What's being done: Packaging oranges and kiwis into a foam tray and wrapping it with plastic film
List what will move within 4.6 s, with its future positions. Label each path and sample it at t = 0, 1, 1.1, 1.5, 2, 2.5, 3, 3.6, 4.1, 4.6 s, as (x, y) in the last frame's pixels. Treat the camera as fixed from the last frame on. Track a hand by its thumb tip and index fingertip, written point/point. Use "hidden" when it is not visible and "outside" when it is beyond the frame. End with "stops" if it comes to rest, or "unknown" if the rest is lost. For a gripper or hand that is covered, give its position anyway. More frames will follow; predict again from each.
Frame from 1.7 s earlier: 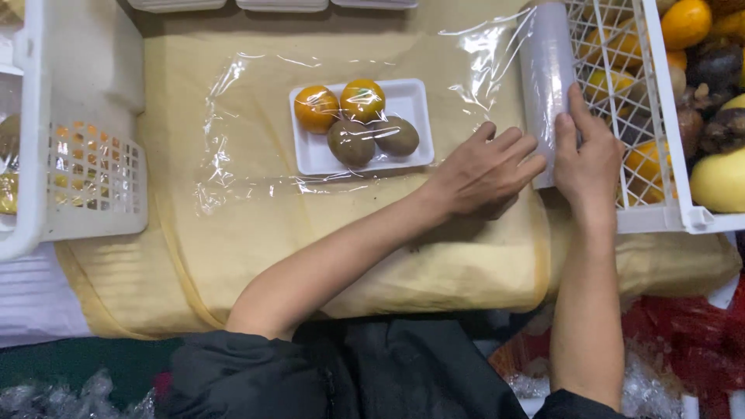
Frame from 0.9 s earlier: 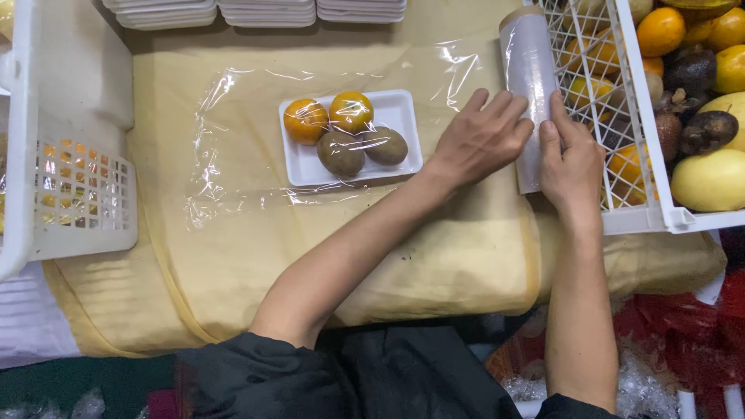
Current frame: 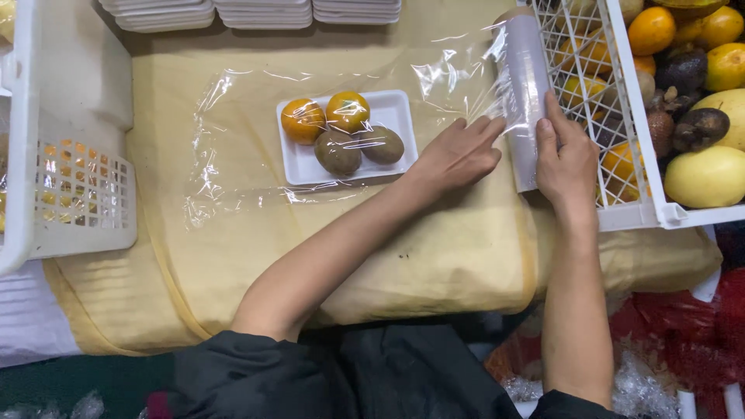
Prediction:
left hand: (484, 151)/(484, 157) (507, 127)/(526, 117) (505, 128)/(524, 116) (504, 122)/(518, 116) (489, 108)/(487, 100) (519, 96)/(518, 101) (456, 62)/(473, 42) (522, 66)/(524, 72) (482, 35)/(493, 31) (487, 51)/(508, 50)

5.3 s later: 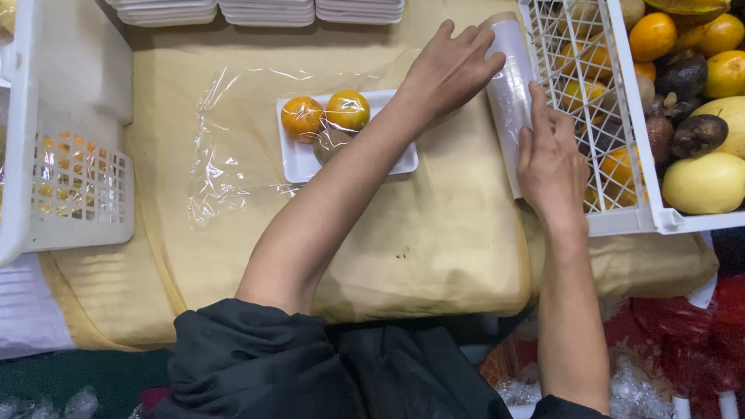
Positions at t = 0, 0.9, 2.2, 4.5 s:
left hand: (474, 63)/(484, 64) (475, 59)/(473, 73) (454, 30)/(466, 29) (454, 35)/(462, 15)
right hand: (526, 132)/(535, 86) (505, 107)/(495, 103) (498, 130)/(485, 144) (502, 125)/(495, 138)

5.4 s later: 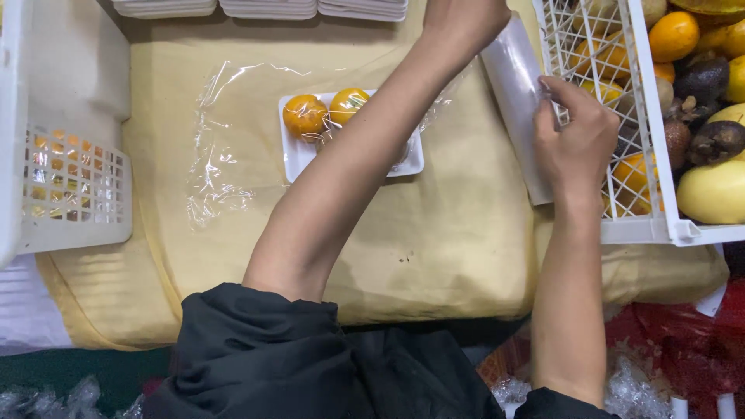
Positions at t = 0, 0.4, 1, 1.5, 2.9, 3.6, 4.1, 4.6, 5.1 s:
roll of plastic film: (525, 107) (546, 111) stops
right hand: (546, 104)/(540, 80) (448, 113)/(510, 87) (470, 117)/(502, 93) (467, 140)/(514, 104) (509, 159)/(534, 143) (521, 174)/(553, 151) (485, 180)/(518, 135) (489, 174)/(518, 137) (492, 182)/(524, 147)

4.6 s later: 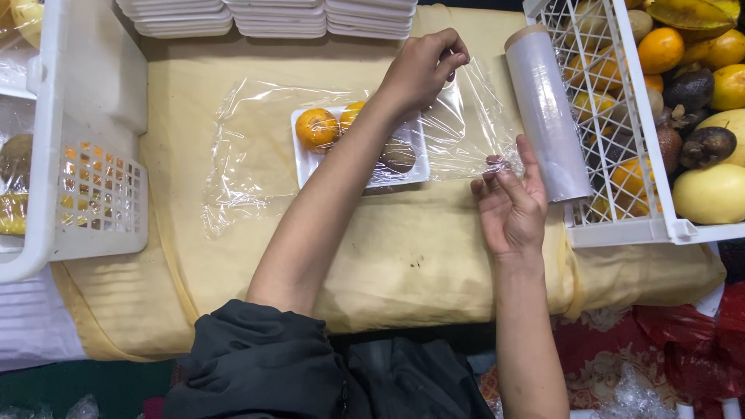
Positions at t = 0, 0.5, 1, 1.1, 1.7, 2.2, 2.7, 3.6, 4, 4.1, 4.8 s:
left hand: (462, 60)/(462, 63) (462, 57)/(460, 62) (460, 57)/(459, 62) (460, 57)/(459, 61) (458, 55)/(458, 61) (457, 57)/(457, 63) (455, 55)/(451, 60) (470, 88)/(475, 73) outside outside (336, 196)/(310, 178)
right hand: (498, 172)/(523, 138) (501, 180)/(529, 147) (498, 186)/(535, 158) (500, 187)/(535, 160) (507, 195)/(537, 171) (526, 180)/(558, 169) (528, 198)/(550, 199) (528, 199)/(526, 186) (513, 198)/(513, 188) (511, 198)/(510, 187) (483, 200)/(492, 199)

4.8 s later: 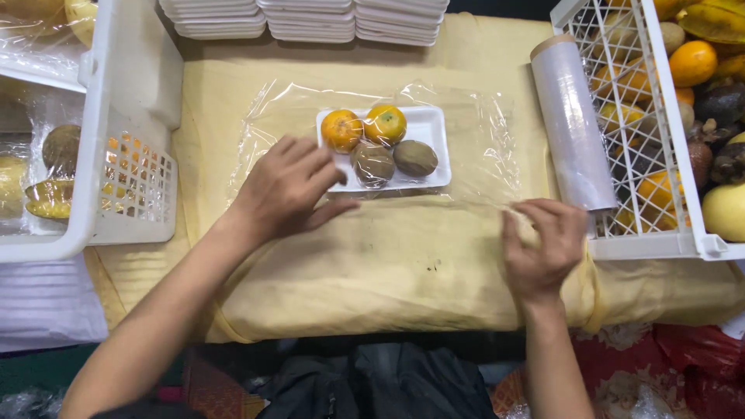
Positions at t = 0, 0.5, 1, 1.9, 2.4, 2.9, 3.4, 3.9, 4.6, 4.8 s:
white foam tray with oranges and kiwis: (383, 149) (383, 149) (383, 149) (383, 149) (383, 149) (385, 150) (389, 137) (393, 115) (400, 101) (399, 99)
clear sheet of plastic film: (380, 144) (376, 142) (373, 143) (375, 148) (377, 148) (379, 151) (387, 140) (391, 117) (398, 105) (398, 101)
left hand: (361, 195)/(336, 176) (323, 199)/(308, 199) (298, 190)/(290, 201) (372, 157)/(336, 106) (378, 169)/(306, 116) (382, 168)/(304, 109) (385, 163)/(305, 86) (368, 125)/(288, 60) (350, 91)/(329, 68) (340, 90)/(311, 60)
right hand: (506, 207)/(515, 206) (471, 189)/(467, 194) (485, 192)/(474, 199) (415, 142)/(433, 107) (403, 151)/(437, 117) (403, 159)/(445, 113) (414, 152)/(459, 99) (423, 137)/(475, 76) (440, 124)/(505, 57) (479, 111)/(515, 55)

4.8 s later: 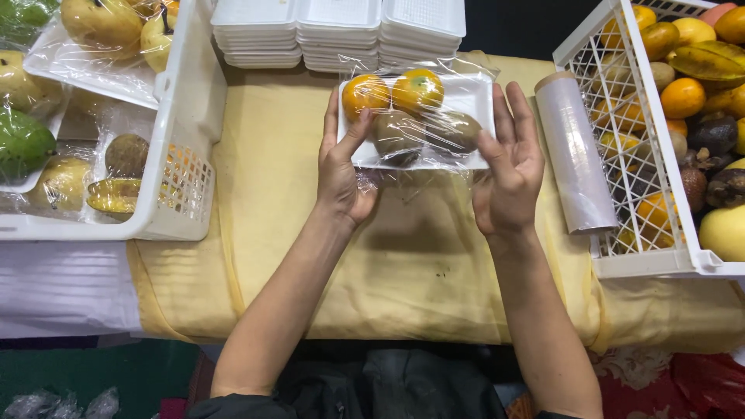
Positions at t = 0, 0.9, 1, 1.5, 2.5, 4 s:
white foam tray with oranges and kiwis: (417, 122) (442, 123) (443, 128) (442, 126) (408, 160) (400, 190)
clear sheet of plastic film: (417, 121) (442, 122) (443, 125) (441, 127) (408, 159) (400, 186)
left hand: (369, 111)/(344, 88) (372, 117)/(354, 88) (377, 119)/(358, 90) (383, 126)/(395, 122) (368, 155)/(372, 150) (367, 128)/(369, 126)
right hand: (486, 130)/(516, 87) (437, 175)/(436, 163) (439, 174)/(439, 161) (447, 169)/(448, 156) (496, 112)/(487, 102) (443, 140)/(439, 128)

